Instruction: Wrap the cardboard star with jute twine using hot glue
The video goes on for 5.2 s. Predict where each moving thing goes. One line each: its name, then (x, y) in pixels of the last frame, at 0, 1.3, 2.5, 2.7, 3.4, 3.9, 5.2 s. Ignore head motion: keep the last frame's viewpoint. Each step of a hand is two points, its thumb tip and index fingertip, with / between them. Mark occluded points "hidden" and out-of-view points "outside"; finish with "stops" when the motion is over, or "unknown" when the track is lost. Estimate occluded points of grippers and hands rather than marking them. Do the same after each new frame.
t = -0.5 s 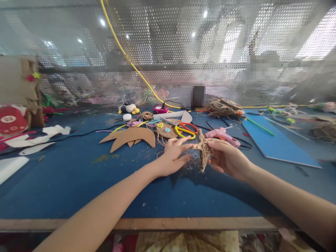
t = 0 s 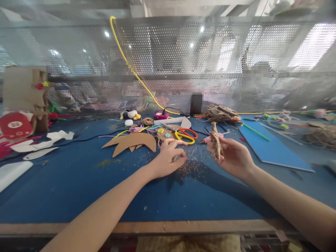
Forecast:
twine-wrapped star: (215, 141) (194, 168) stops
pink hot glue gun: (211, 139) (211, 139) (211, 139) (218, 139) (227, 127) (212, 129) (228, 139)
scissors with yellow and red handles: (185, 136) (185, 136) (201, 126) stops
loose jute twine strand: hidden (166, 159) (166, 159) (166, 159) (166, 159) (166, 159) (161, 154)
left hand: (185, 158)/(183, 163) (162, 139)/(159, 143) (156, 139)/(159, 139) (163, 142)/(163, 141) (162, 139)/(163, 139) (161, 138)/(162, 139) (155, 125)/(151, 122)
right hand: (216, 139)/(210, 137) (196, 146)/(196, 151) (204, 126)/(212, 130) (216, 142)/(218, 144) (222, 132)/(226, 133) (209, 134)/(214, 135) (193, 141)/(197, 144)

